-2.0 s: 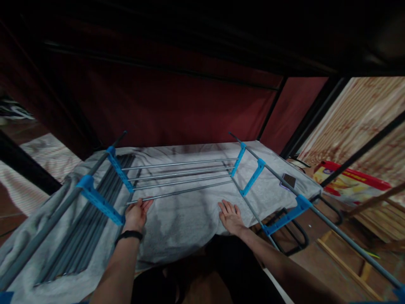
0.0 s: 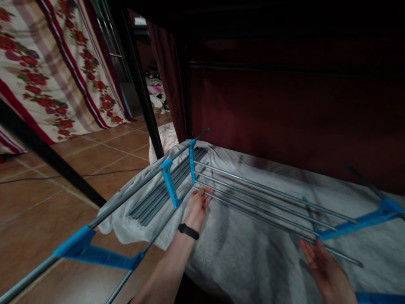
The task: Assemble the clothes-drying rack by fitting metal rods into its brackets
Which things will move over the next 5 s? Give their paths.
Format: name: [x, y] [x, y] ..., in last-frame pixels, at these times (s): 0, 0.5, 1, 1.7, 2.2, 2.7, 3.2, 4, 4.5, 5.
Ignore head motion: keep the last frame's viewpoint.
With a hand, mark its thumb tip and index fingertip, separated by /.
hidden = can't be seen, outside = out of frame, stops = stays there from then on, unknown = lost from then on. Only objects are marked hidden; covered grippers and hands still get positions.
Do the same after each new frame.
gray metal rod: [252, 215] [248, 214] [246, 211] [244, 210] [251, 213] [251, 214] [257, 217] [256, 218] [253, 211] [246, 197]
left hand: [204, 189]/[204, 189] [207, 190]/[203, 189] [211, 190]/[208, 190] [227, 204]/[228, 202] [226, 202]/[226, 200] [230, 202]/[230, 202] [220, 194]/[213, 194] [207, 189]/[202, 188] [229, 194]/[226, 191] [241, 190]/[239, 186]
right hand: [314, 243]/[316, 243] [312, 245]/[313, 243] [307, 240]/[309, 240] [305, 231]/[306, 235] [320, 242]/[325, 247] [307, 242]/[309, 240] [308, 242]/[308, 239] [328, 256]/[323, 246] [315, 247]/[310, 240] [310, 250]/[308, 241]

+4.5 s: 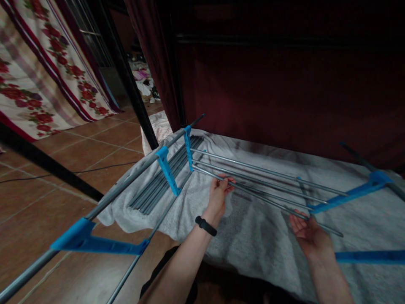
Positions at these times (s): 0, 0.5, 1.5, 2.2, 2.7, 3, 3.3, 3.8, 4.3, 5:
gray metal rod: [252, 193] [245, 181] [231, 170] [231, 147] [236, 131] [245, 127] [256, 131] [298, 148] [304, 166] [289, 193]
left hand: [228, 178]/[225, 177] [240, 173]/[237, 170] [246, 177]/[243, 169] [260, 192]/[257, 185] [256, 189]/[253, 181] [252, 187]/[251, 179] [247, 186]/[247, 178] [249, 192]/[250, 189] [250, 194]/[248, 193] [238, 198]/[236, 196]
right hand: [307, 220]/[303, 214] [303, 223]/[301, 215] [281, 213]/[280, 212] [255, 216]/[252, 214] [252, 220]/[249, 217] [255, 216]/[252, 215] [262, 213]/[259, 212] [278, 208]/[274, 207] [311, 193]/[306, 190] [346, 188]/[343, 185]

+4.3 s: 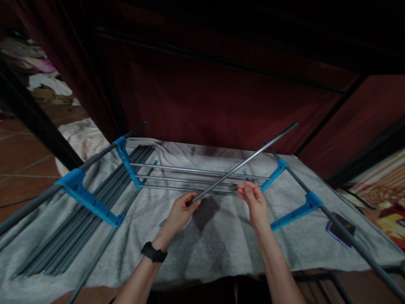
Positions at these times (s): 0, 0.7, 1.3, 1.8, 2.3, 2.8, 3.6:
gray metal rod: [240, 165] [234, 191] [215, 200] [219, 198] [223, 200] [223, 200] [227, 201]
left hand: [202, 202]/[201, 200] [192, 208]/[191, 207] [173, 211]/[177, 208] [176, 206]/[181, 204] [180, 206]/[185, 204] [178, 207]/[186, 205] [186, 207]/[191, 207]
right hand: [247, 187]/[245, 184] [266, 177]/[265, 175] [254, 189]/[257, 188] [261, 191]/[262, 190] [257, 193]/[258, 191] [262, 196]/[263, 193] [263, 203]/[263, 195]

